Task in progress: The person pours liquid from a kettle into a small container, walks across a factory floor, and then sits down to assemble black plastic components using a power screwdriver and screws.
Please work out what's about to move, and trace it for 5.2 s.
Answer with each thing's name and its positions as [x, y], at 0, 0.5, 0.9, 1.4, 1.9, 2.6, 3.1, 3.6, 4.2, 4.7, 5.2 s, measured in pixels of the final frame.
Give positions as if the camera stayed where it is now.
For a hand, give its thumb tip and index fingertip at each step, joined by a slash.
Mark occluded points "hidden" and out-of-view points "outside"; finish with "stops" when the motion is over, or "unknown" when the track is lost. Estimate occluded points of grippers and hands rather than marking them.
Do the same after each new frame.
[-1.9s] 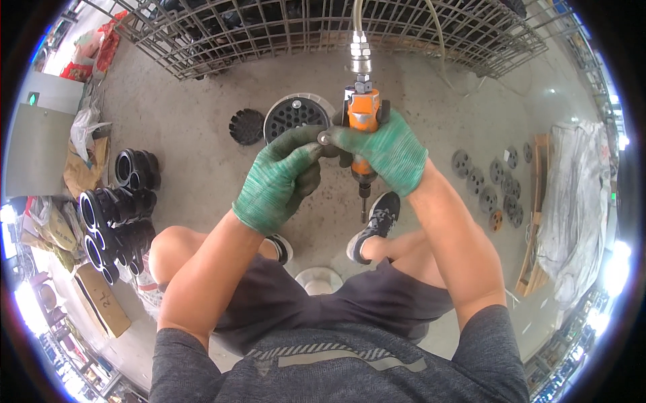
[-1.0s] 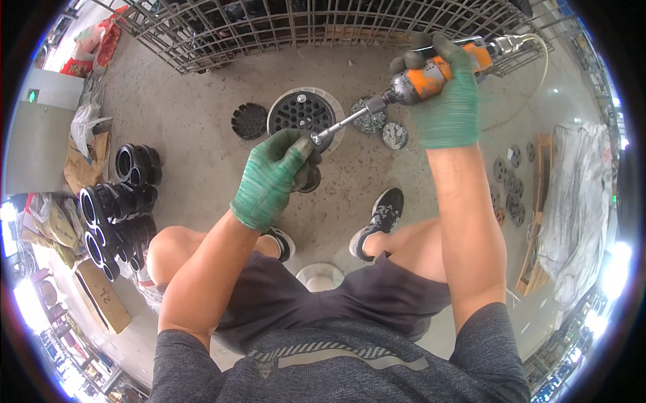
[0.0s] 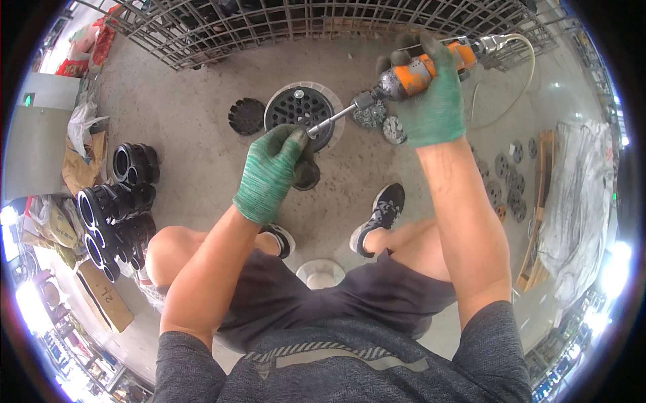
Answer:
orange pneumatic screwdriver: [416, 76] [397, 80] [382, 81] [343, 96] [364, 85] [372, 118] [365, 124] [354, 123] [378, 117] [367, 119] [365, 120]
silver screw with washer: [308, 133] [323, 128] [323, 129] [321, 131] stops
silver screw with washer: hidden hidden hidden hidden hidden hidden hidden hidden [336, 125] [329, 133] [325, 136]
left hand: [306, 133]/[308, 144] [318, 136]/[315, 125] [318, 137]/[314, 128] [323, 139]/[308, 131] [310, 131]/[305, 126] [307, 131]/[320, 116] [334, 135]/[335, 118] [322, 136]/[333, 126] [317, 138]/[327, 127] [321, 136]/[327, 125] [316, 141]/[321, 132]
right hand: [429, 41]/[422, 43] [378, 65]/[380, 54] [353, 77]/[359, 61] [302, 113]/[307, 88] [327, 91]/[328, 66] [336, 136]/[340, 111] [342, 154]/[336, 129] [331, 150]/[327, 122] [345, 128]/[351, 111] [336, 136]/[344, 123] [334, 134]/[340, 122]

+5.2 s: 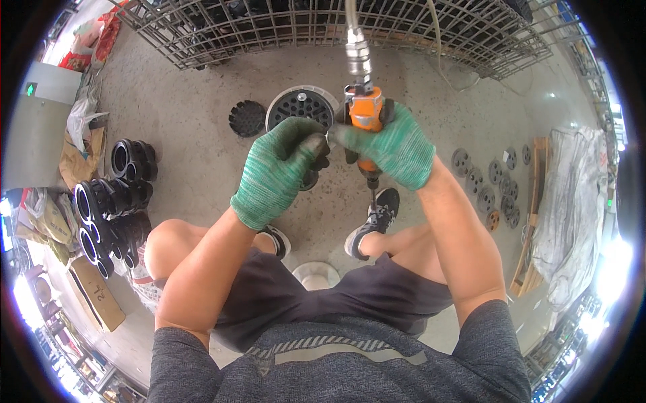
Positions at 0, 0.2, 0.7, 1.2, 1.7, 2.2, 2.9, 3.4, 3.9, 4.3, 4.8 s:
orange pneumatic screwdriver: [366, 121] [414, 88] [408, 71] [386, 63] [351, 53] [333, 77] [273, 102] stops
silver screw with washer: [328, 135] [302, 128] [287, 130] [273, 122] [266, 114] [281, 132] hidden hidden hidden hidden hidden
left hand: [319, 139]/[324, 132] [300, 132]/[305, 130] [284, 133]/[290, 130] [268, 128]/[269, 121] [261, 120]/[262, 107] [275, 135]/[276, 125] [293, 137]/[283, 119] [299, 140]/[290, 114] stops
right hand: [336, 133]/[342, 123] [404, 63]/[401, 63] [421, 35]/[417, 37] [397, 24]/[393, 30] [339, 31]/[348, 30] [312, 70]/[319, 57] [241, 122]/[242, 95] [247, 122]/[244, 101] stops

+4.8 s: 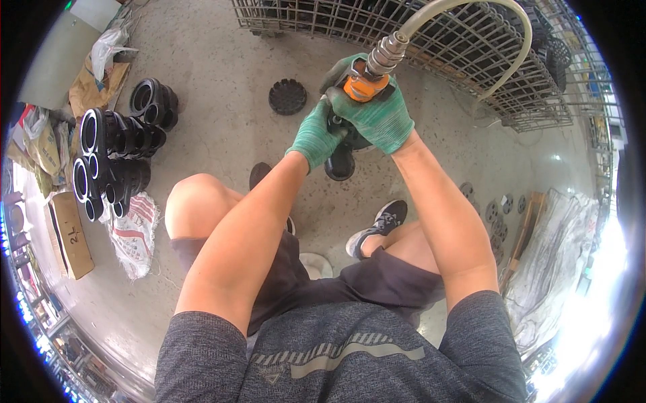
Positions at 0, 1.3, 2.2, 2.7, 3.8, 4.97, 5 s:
orange pneumatic screwdriver: [363, 84] [413, 56] [401, 52] [434, 76] [423, 105] stops
right hand: [328, 99]/[332, 77] [383, 48]/[389, 42] [372, 53]/[379, 40] [405, 67]/[411, 59] [389, 105]/[396, 89] stops

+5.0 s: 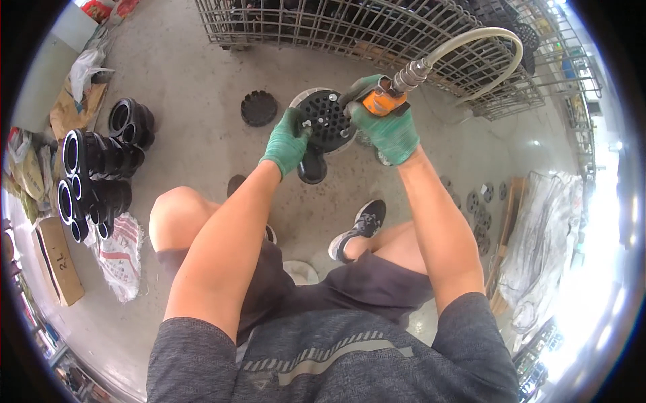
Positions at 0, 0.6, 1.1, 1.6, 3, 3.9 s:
orange pneumatic screwdriver: [382, 102] [347, 85] [331, 89] [330, 89] [370, 56] [384, 102]
right hand: [352, 108]/[354, 90] [318, 88]/[321, 73] [296, 103]/[300, 83] [296, 102]/[299, 84] [340, 58]/[343, 50] [352, 105]/[358, 93]

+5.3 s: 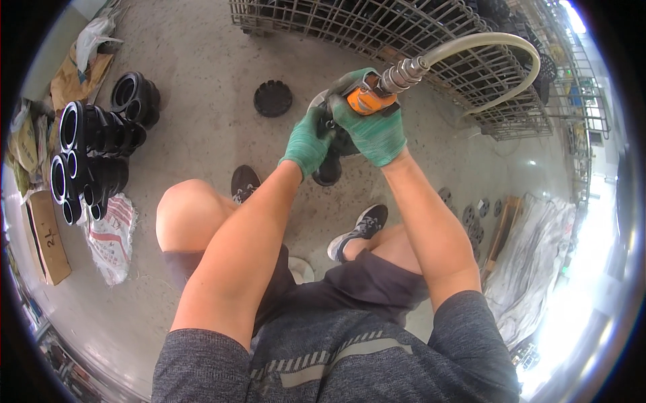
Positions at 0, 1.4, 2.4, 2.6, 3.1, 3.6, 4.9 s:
orange pneumatic screwdriver: [367, 99] [368, 97] [363, 94] [363, 95] [372, 92] [407, 82] [366, 93]
right hand: [335, 101]/[341, 87] [330, 104]/[337, 82] [326, 103]/[333, 82] [326, 103]/[333, 83] [336, 96]/[340, 77] [371, 79]/[374, 67] [334, 100]/[337, 84]

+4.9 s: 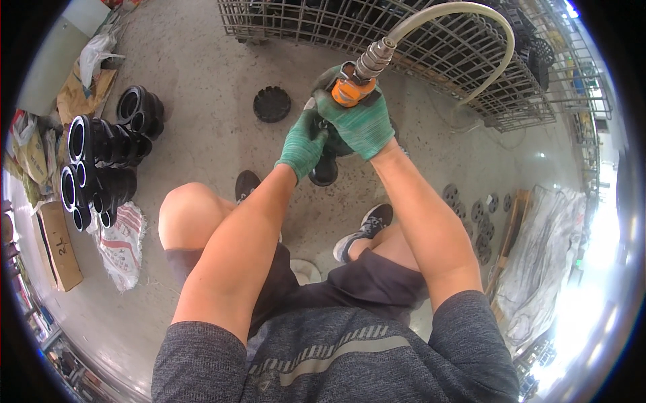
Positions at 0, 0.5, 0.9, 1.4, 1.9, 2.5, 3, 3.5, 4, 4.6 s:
orange pneumatic screwdriver: [350, 90] [405, 69] [399, 62] [399, 64] [404, 103] [403, 106] [421, 96] [432, 115] [403, 124] [393, 132]
left hand: [324, 133]/[324, 113] [324, 129]/[321, 118] [324, 127]/[322, 117] [323, 125]/[322, 115] [323, 127]/[321, 116] [323, 130]/[320, 117] [320, 126]/[317, 113] [411, 157]/[411, 128] [395, 165]/[396, 153] [401, 185]/[395, 179]
right hand: [319, 100]/[321, 84] [371, 64]/[377, 50] [371, 59]/[377, 52] [371, 60]/[380, 51] [371, 101]/[381, 88] [370, 108]/[377, 92] [393, 92]/[400, 75] [431, 102]/[421, 93] [391, 136]/[397, 126] [378, 142]/[381, 132]

